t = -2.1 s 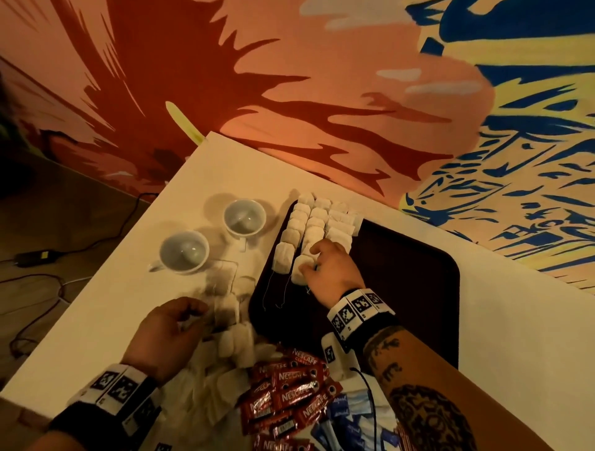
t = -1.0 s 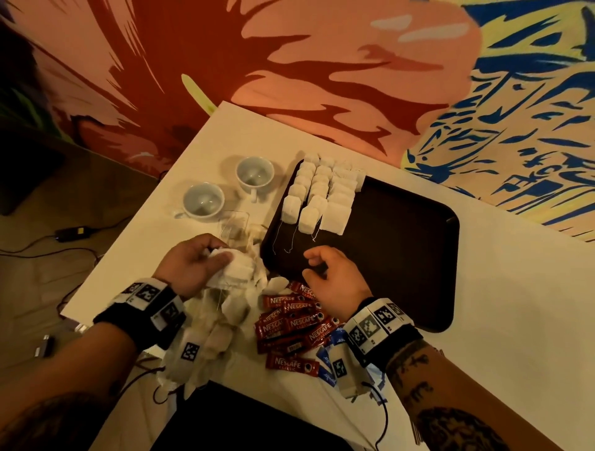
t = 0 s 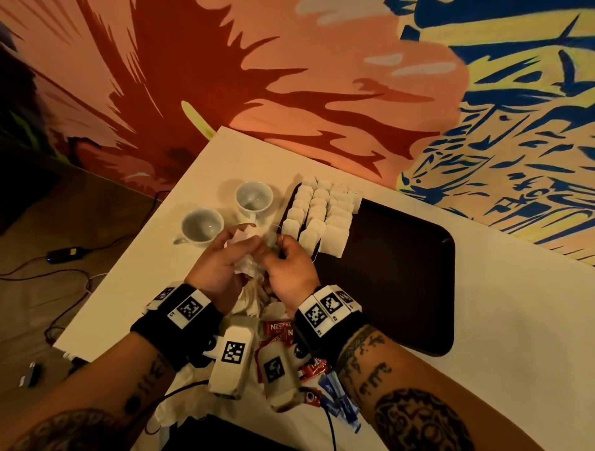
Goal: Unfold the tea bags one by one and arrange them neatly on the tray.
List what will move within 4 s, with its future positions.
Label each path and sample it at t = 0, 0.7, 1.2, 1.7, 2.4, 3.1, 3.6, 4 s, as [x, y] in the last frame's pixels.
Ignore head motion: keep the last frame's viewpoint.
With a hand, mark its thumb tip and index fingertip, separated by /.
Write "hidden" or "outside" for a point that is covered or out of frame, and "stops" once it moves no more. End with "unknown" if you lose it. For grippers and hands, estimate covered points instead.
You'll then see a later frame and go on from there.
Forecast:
bunch of white tea bags: [246, 249] [264, 245] [262, 241] [237, 227] [189, 214] [284, 257] [258, 273] [234, 278]
white tea bag: hidden [300, 232] [323, 237] [251, 273] [254, 275] [314, 251] [301, 245] [285, 244]
left hand: [262, 238]/[259, 224] [267, 240]/[271, 229] [274, 230]/[265, 225] [241, 208]/[234, 210] [199, 199]/[196, 191] [308, 258]/[301, 259] [270, 278]/[275, 265] [242, 282]/[241, 284]
right hand: [249, 241]/[253, 244] [298, 244]/[295, 236] [310, 243]/[312, 237] [239, 275]/[239, 292] [242, 281]/[242, 254] [307, 247]/[311, 246] [296, 239]/[298, 237] [286, 238]/[289, 236]

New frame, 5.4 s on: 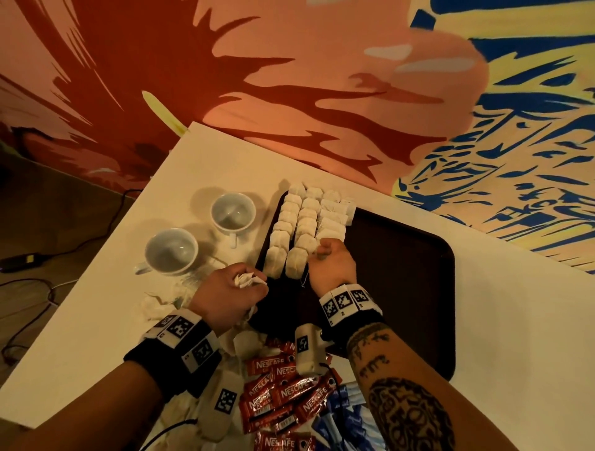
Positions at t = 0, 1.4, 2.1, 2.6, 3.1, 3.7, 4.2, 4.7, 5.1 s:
bunch of white tea bags: [247, 282] [284, 272] [286, 294] [258, 290] [258, 280] [264, 286] [276, 288] [305, 301] [289, 300]
white tea bag: hidden hidden [321, 308] [320, 283] [318, 273] [320, 269] [321, 263] stops
left hand: [266, 286]/[267, 280] [294, 265]/[292, 255] [308, 296]/[304, 287] [278, 288]/[277, 282] [277, 278]/[276, 275] [281, 277]/[280, 279] [285, 287]/[286, 273] [333, 313]/[316, 291] [318, 304]/[314, 296]
right hand: [313, 253]/[321, 240] [279, 290]/[290, 270] [326, 297]/[328, 299] [325, 276]/[324, 277] [321, 262]/[326, 262] [314, 281]/[342, 265] [319, 264]/[329, 258] [318, 281]/[316, 285] [326, 283]/[326, 270]

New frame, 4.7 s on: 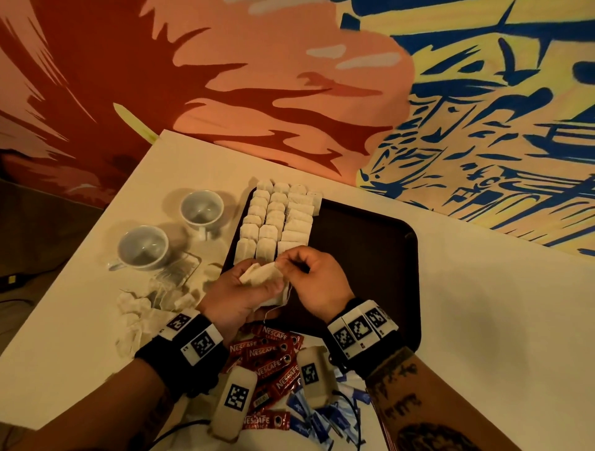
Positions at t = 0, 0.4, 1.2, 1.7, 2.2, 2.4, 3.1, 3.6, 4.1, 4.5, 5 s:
bunch of white tea bags: [266, 279] [251, 279] [227, 274] [231, 267] [247, 269] [256, 272] [225, 294] [218, 272] [227, 270] [246, 266] hidden
white tea bag: hidden [281, 286] [279, 272] [280, 259] [281, 264] stops
white tea bag: hidden hidden hidden hidden hidden hidden [270, 256] [254, 272] [258, 264] [262, 260] [262, 260]
left hand: [290, 285]/[278, 270] [278, 280]/[275, 274] [239, 277]/[240, 269] [244, 269]/[242, 262] [256, 266]/[259, 259] [275, 279]/[269, 265] [241, 277]/[242, 283] [222, 274]/[222, 258] [229, 265]/[230, 264] [256, 270]/[251, 258] [273, 269]/[266, 271]
right hand: [279, 260]/[276, 263] [285, 261]/[286, 250] [283, 264]/[284, 263] [290, 257]/[295, 248] [272, 251]/[273, 250] [256, 267]/[258, 262] [274, 252]/[274, 254] [257, 261]/[263, 260] [263, 252]/[267, 245] [250, 264]/[252, 261] [294, 265]/[296, 270]

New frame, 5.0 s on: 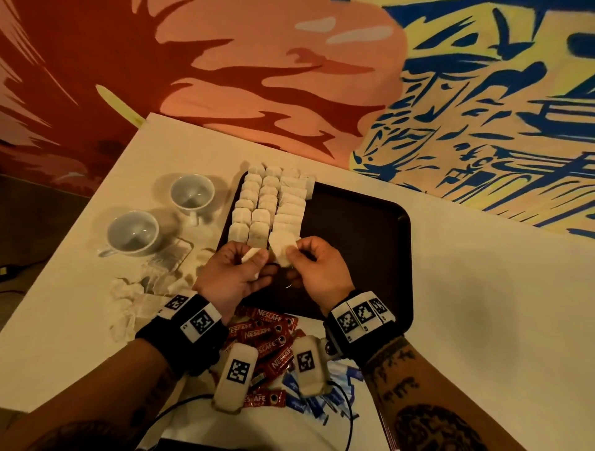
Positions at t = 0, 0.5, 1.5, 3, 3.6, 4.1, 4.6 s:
white tea bag: [283, 247] [262, 281] [232, 251] stops
white tea bag: [252, 258] [241, 270] [189, 256] [263, 268] [257, 264] [248, 279] [251, 263]
left hand: [266, 252]/[258, 253] [254, 272]/[249, 260] [194, 253]/[193, 255] [256, 271]/[257, 265] [253, 266]/[250, 260] [235, 275]/[234, 270] [192, 271]/[196, 270]
right hand: [286, 247]/[289, 252] [262, 269]/[261, 264] [233, 240]/[238, 240] [268, 256]/[267, 261] [278, 237]/[264, 242] [248, 268]/[246, 270] [250, 250]/[252, 250]

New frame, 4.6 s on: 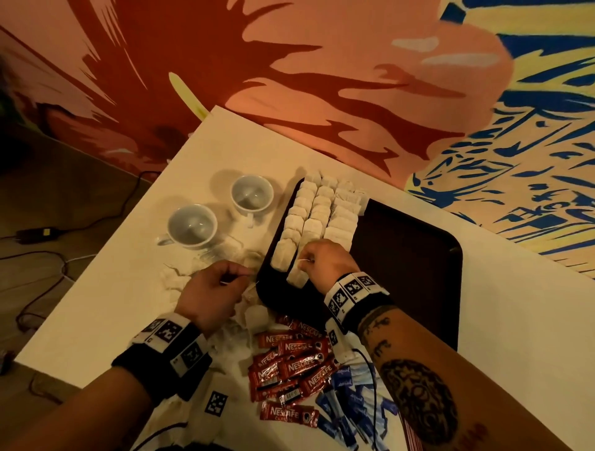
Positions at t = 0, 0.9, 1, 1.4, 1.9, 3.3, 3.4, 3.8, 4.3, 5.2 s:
small bunch of white tea bags: hidden [223, 281] [222, 286] [216, 281] [283, 261] [245, 268] [244, 266] [232, 258] [287, 270] [207, 263]
white tea bag: hidden hidden hidden hidden hidden [329, 306] [330, 306] [380, 266] [314, 277] [267, 289]
left hand: [246, 275]/[251, 275] [230, 295]/[227, 285] [226, 291]/[221, 287] [210, 271]/[214, 274] [277, 247]/[280, 238] [277, 254]/[269, 250] [273, 251]/[264, 246] [256, 244]/[246, 250] [317, 270]/[321, 254] [227, 252]/[230, 253]
right hand: [300, 260]/[300, 260] [307, 316]/[304, 295] [308, 316]/[306, 296] [303, 303]/[296, 287] [313, 255]/[280, 248] [322, 290]/[320, 297] [319, 291]/[319, 298] [375, 251]/[377, 249] [313, 267]/[317, 266] [271, 276]/[271, 274]

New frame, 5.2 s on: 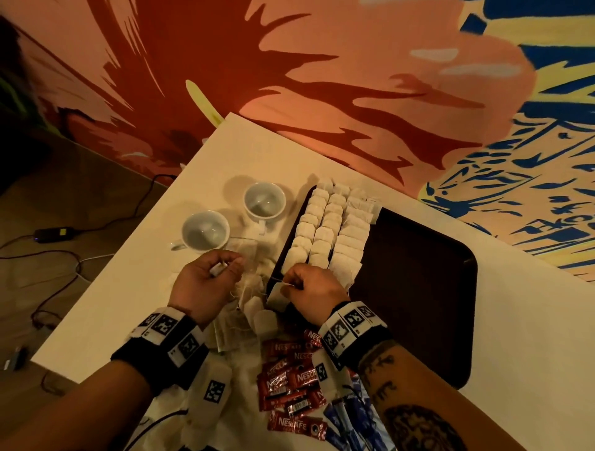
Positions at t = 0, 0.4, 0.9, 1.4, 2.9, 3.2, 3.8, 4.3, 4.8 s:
small bunch of white tea bags: [219, 270] [225, 271] [240, 267] [278, 273] [322, 287] [320, 281] [320, 289] [326, 281] [315, 285]
white tea bag: [278, 297] [288, 274] [292, 269] [300, 256] [300, 256] [300, 256] [300, 256] [300, 256] hidden
white tea bag: hidden hidden hidden hidden hidden hidden hidden [358, 283] [389, 275]
left hand: [239, 259]/[242, 260] [248, 262]/[248, 266] [262, 260]/[263, 266] [277, 245]/[286, 256] [319, 266]/[323, 272] [315, 264]/[316, 269] [318, 269]/[325, 272] [337, 284]/[336, 272] [315, 277]/[327, 263]
right hand: [282, 284]/[282, 281] [291, 262]/[293, 261] [303, 272]/[300, 252] [278, 280]/[281, 274] [338, 289]/[337, 280] [316, 297]/[327, 270] [333, 290]/[332, 284] [365, 281]/[358, 286] [391, 280]/[386, 281]

